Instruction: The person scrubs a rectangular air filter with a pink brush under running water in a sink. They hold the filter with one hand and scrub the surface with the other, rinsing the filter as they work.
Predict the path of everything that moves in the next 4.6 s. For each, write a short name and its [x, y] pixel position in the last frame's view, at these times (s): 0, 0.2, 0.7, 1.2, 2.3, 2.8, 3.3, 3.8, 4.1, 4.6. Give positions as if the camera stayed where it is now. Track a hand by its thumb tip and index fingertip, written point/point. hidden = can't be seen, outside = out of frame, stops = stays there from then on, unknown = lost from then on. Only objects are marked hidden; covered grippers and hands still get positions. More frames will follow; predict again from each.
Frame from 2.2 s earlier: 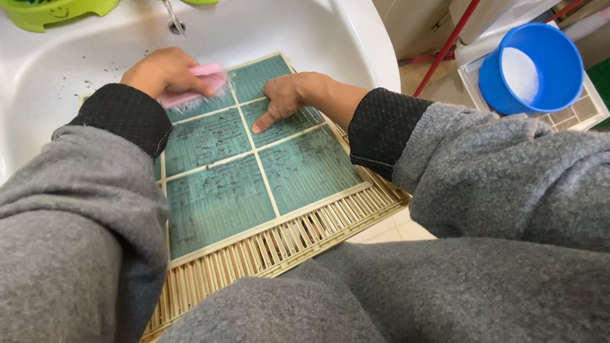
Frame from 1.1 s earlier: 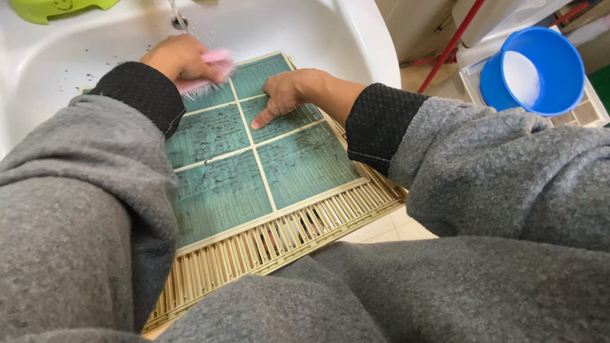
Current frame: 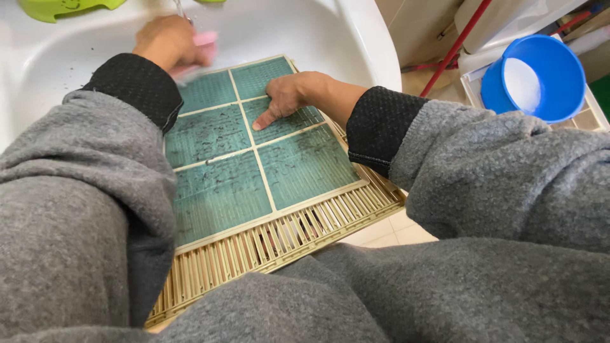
pink scrub brush: [197, 51] [242, 68] [225, 55] [237, 66] [219, 52] [227, 65] [147, 77] [161, 94] [170, 90] [171, 92]
green mesh air filter: [212, 141] [214, 140] [211, 140] [214, 139] [215, 140] [214, 139] [205, 140] [215, 132] [223, 131] [223, 128]
left hand: [208, 64]/[196, 56] [244, 78]/[237, 60] [230, 66]/[216, 55] [238, 79]/[229, 64] [219, 68]/[205, 64] [231, 73]/[215, 65] [156, 76]/[145, 75] [169, 98]/[152, 98] [177, 101]/[163, 97] [175, 95]/[158, 95]
right hand: [255, 133]/[274, 107] [257, 133]/[275, 109] [255, 131]/[275, 108] [256, 133]/[274, 107] [256, 132]/[274, 108] [256, 132]/[275, 108] [263, 98]/[278, 86] [298, 79]/[306, 74] [302, 80]/[310, 80] [297, 57]/[309, 70]

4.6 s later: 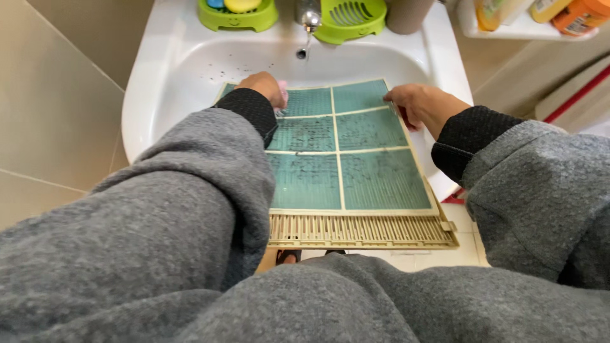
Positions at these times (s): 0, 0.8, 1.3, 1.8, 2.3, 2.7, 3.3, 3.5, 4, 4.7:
pink scrub brush: [281, 95] [311, 69] [322, 80] [276, 88] [286, 80] [309, 68] [348, 103] [323, 76] [323, 82] [287, 71]
green mesh air filter: [303, 137] [331, 143] [329, 141] [325, 146] [328, 145] [326, 145] [327, 145] [324, 145] stops
left hand: [284, 98]/[270, 95] [323, 56]/[314, 61] [340, 73]/[325, 78] [291, 103]/[277, 89] [292, 86]/[276, 75] [325, 65]/[310, 65] [354, 110]/[344, 97] [332, 77]/[319, 82] [323, 90]/[316, 84] [295, 46]/[300, 61]
right hand: [386, 96]/[394, 109] [448, 123]/[470, 117] [359, 131]/[376, 121] [345, 151]/[371, 148] [344, 152]/[369, 147] [343, 153]/[367, 148] [343, 152]/[368, 151] [342, 152]/[368, 150] stops

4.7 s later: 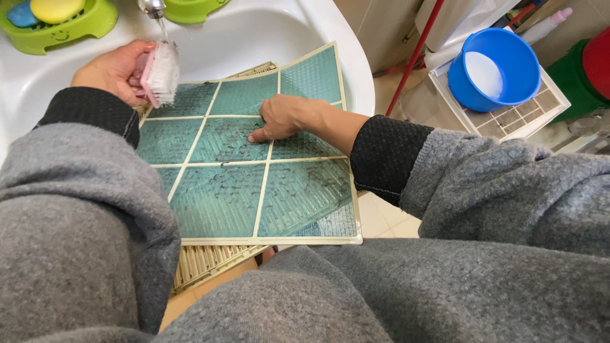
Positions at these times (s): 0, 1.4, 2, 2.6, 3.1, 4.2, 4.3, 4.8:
pink scrub brush: [158, 73] [242, 89] [190, 73] [205, 83] [223, 83] [198, 82] [194, 80] [173, 92]
left hand: [153, 42]/[168, 57] [245, 100]/[234, 80] [210, 70]/[192, 72] [208, 89]/[193, 88] [219, 79]/[209, 78] [204, 87]/[188, 86] [200, 88]/[186, 88] [177, 95]/[171, 89]

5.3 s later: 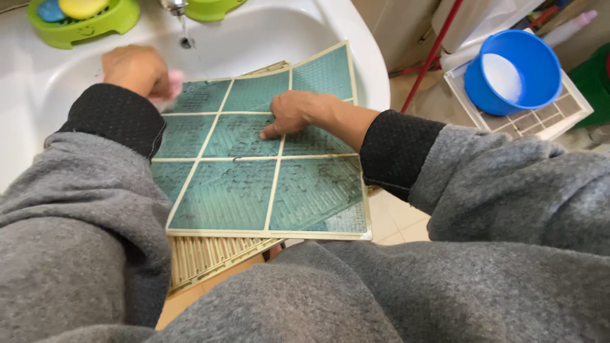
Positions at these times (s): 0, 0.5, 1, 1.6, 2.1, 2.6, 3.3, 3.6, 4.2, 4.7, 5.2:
pink scrub brush: [171, 87] [193, 103] [190, 84] [202, 77] [181, 74] [190, 83] [202, 90] [180, 69] [201, 95] [182, 79] [197, 63]
green mesh air filter: [244, 136] [235, 142] stops
left hand: [174, 94]/[162, 91] [200, 114]/[200, 95] [192, 95]/[184, 81] [199, 92]/[188, 81] [192, 83]/[181, 76] [186, 91]/[179, 84] [201, 102]/[200, 88] [186, 79]/[172, 67] [211, 96]/[199, 92] [193, 86]/[178, 85] [208, 74]/[188, 69]
right hand: [262, 138]/[285, 123] [233, 147]/[239, 112] [234, 145]/[241, 111] [232, 146]/[239, 110] [233, 146]/[241, 112] [235, 147]/[242, 111] [235, 147]/[252, 109] stops

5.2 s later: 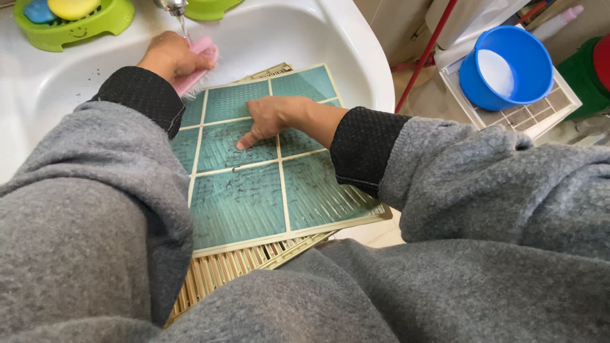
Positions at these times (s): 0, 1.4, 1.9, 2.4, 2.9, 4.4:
pink scrub brush: [195, 66] [189, 88] [190, 70] [198, 81] [205, 96] [199, 83]
green mesh air filter: [236, 145] [234, 143] [254, 124] [266, 129] [269, 132] [268, 134]
left hand: [208, 76]/[186, 72] [198, 98]/[177, 93] [204, 72]/[180, 69] [211, 82]/[189, 82] [214, 100]/[206, 91] [208, 96]/[196, 85]
right hand: [240, 150]/[258, 115] [350, 86]/[353, 95] [368, 49]/[370, 45] [324, 64]/[313, 49] [230, 147]/[238, 111] [231, 151]/[238, 114]

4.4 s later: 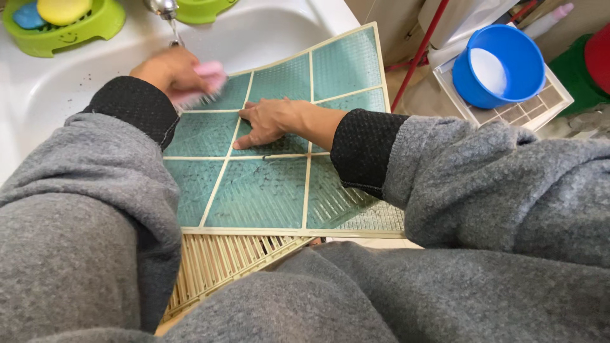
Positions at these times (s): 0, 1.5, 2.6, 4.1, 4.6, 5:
pink scrub brush: [201, 83] [209, 77] [215, 66] [215, 79] [209, 97] [211, 95]
left hand: [210, 95]/[198, 85] [208, 75]/[199, 74] [219, 77]/[201, 64] [217, 89]/[201, 78] [218, 102]/[214, 86] [222, 102]/[216, 86]

